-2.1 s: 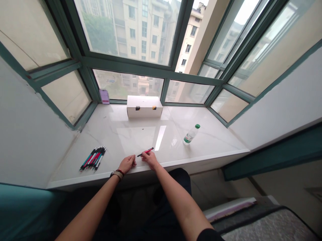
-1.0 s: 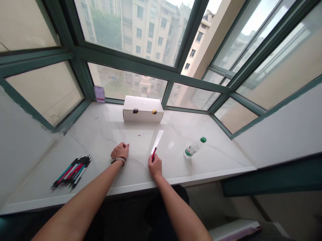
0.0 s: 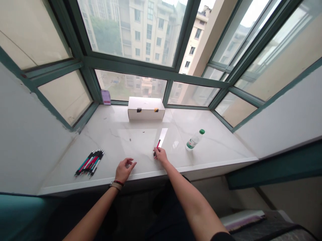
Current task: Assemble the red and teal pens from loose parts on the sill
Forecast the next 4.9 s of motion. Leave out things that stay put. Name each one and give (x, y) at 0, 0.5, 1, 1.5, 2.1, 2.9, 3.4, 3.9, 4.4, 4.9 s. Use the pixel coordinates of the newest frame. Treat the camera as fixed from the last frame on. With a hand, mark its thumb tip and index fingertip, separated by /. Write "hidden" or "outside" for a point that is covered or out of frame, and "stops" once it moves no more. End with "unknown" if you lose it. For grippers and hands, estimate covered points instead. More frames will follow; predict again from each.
red pen barrel: (158, 144) (149, 157) (149, 160) (149, 160) (149, 160) (142, 165) (139, 165) (139, 179) (138, 174) (139, 171)
black pen grip section: (154, 153) (140, 164) (140, 165) (140, 165) (139, 165) (135, 165) (133, 166) (134, 176) (133, 173) (133, 170)
left hand: (136, 163)/(133, 161) (140, 167)/(139, 166) (139, 165)/(140, 167) (138, 166)/(138, 172) (138, 166)/(137, 168) (132, 168)/(130, 167) (134, 169)/(129, 170) (132, 177)/(129, 177) (134, 175)/(127, 179) (134, 172)/(129, 173)
right hand: (154, 148)/(153, 152) (143, 161)/(144, 161) (142, 162)/(142, 165) (142, 162)/(143, 165) (142, 161)/(143, 164) (141, 169)/(141, 170) (140, 166)/(138, 168) (137, 181)/(137, 186) (139, 174)/(137, 177) (139, 169)/(142, 174)

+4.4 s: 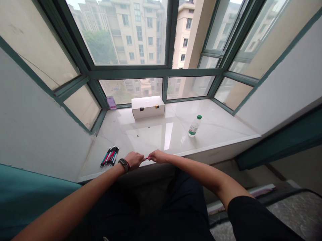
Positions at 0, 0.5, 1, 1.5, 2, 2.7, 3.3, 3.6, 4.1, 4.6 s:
red pen barrel: (149, 158) (149, 156) (152, 154) (153, 154) (152, 153) (149, 154) (154, 150) (157, 145) (155, 143) (153, 142)
black pen grip section: (145, 158) (144, 156) (147, 154) (148, 154) (145, 156) (143, 156) (140, 153) (139, 152) (140, 153) (141, 149)
thin pen refill: hidden hidden hidden hidden hidden hidden (147, 151) (152, 145) (153, 143) (151, 142)
left hand: (146, 158)/(141, 163) (145, 156)/(142, 158) (147, 155)/(143, 156) (149, 154)/(144, 157) (147, 151)/(141, 161) (144, 152)/(140, 161) (141, 154)/(139, 155) (138, 153)/(138, 153) (139, 153)/(141, 153) (132, 154)/(131, 149)
right hand: (150, 159)/(149, 161) (149, 154)/(152, 158) (149, 154)/(151, 157) (152, 154)/(152, 157) (149, 156)/(149, 154) (148, 156)/(147, 156) (155, 153)/(153, 153) (157, 148)/(157, 149) (157, 146)/(156, 145) (145, 144)/(145, 142)

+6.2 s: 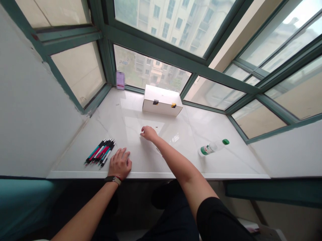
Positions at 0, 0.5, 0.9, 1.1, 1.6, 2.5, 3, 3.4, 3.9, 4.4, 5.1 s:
red pen barrel: (166, 160) (166, 160) (166, 160) (166, 160) (166, 160) (166, 160) (166, 160) (166, 160) (165, 162) (157, 165) (168, 154)
thin pen refill: (158, 150) (158, 150) (158, 150) (158, 150) (158, 150) (158, 150) (158, 150) (158, 150) (159, 152) (158, 157) (156, 164)
small metal pen tip: (141, 133) (145, 130) (150, 129) stops
small metal pen end cap: (156, 127) (156, 127) hidden hidden hidden (156, 128) (151, 143) (146, 162) stops
left hand: (129, 160)/(131, 153) (129, 160)/(130, 153) (128, 160)/(131, 153) (129, 160)/(131, 153) (128, 160)/(131, 153) (129, 160)/(131, 153) (129, 160)/(131, 153) (129, 160)/(131, 153) (131, 160)/(131, 153) (153, 176)/(156, 160) (152, 174)/(154, 160)
right hand: (142, 134)/(143, 132) (146, 129)/(144, 129) (151, 129)/(150, 130) (150, 131)/(149, 131) (152, 125)/(151, 127) (157, 128)/(157, 127) (153, 142)/(152, 142) (158, 147)/(160, 147) (164, 161)/(166, 162) (157, 166)/(159, 167) (168, 156)/(170, 155)

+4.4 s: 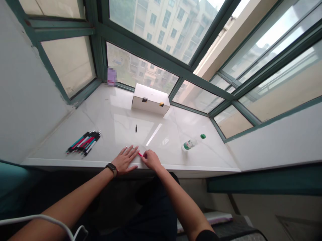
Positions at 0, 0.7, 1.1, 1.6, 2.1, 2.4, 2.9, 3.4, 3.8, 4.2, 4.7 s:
red pen barrel: (141, 155) (153, 147) (153, 148) (153, 148) hidden hidden hidden hidden hidden hidden (153, 148)
thin pen refill: (143, 149) (140, 155) (135, 151) (137, 140) (137, 141) (137, 138) (137, 138) (138, 137) stops
left hand: (137, 166)/(141, 151) (136, 164)/(139, 151) (120, 152)/(122, 144) (134, 159)/(140, 148) unknown
right hand: (142, 157)/(144, 158) (153, 148)/(155, 148) (139, 155)/(140, 156) (139, 145)/(139, 148) (137, 138)/(138, 138) (140, 135)/(141, 134) (137, 127)/(139, 129) (137, 143)/(139, 145) (141, 139)/(141, 139) (141, 133)/(141, 136) (153, 152)/(156, 152)

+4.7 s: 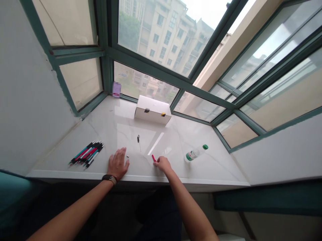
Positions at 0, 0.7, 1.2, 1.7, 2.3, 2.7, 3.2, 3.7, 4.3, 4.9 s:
red pen barrel: (154, 159) (142, 141) (142, 141) (141, 142) (141, 142) (141, 141) (141, 141) (141, 141) (140, 141) (146, 147)
left hand: (126, 160)/(125, 148) (119, 159)/(119, 151) stops
right hand: (154, 162)/(157, 163) (141, 144)/(143, 146) (143, 144)/(143, 145) (143, 142)/(144, 145) (133, 141)/(135, 141) (143, 139)/(144, 141) (144, 137)/(144, 140) (144, 139)/(143, 140) (141, 146)/(143, 146) (149, 150)/(149, 151)

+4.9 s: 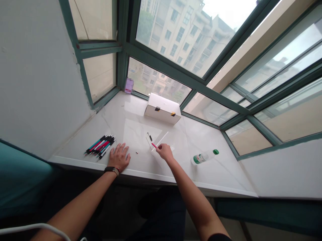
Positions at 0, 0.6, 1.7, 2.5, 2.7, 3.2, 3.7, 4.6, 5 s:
red pen barrel: (155, 146) (159, 145) (152, 138) stops
small metal pen end cap: (136, 153) (136, 153) (136, 153) (152, 141) (153, 140) hidden hidden hidden hidden
black pen: hidden hidden hidden hidden hidden hidden hidden (145, 159) (152, 161)
right hand: (158, 149)/(158, 150) (161, 147)/(161, 149) (147, 147)/(148, 148) (152, 141)/(152, 142) (154, 139)/(154, 141) (164, 163)/(162, 164) (164, 163)/(163, 163) (163, 161)/(161, 164) (157, 159)/(153, 164)

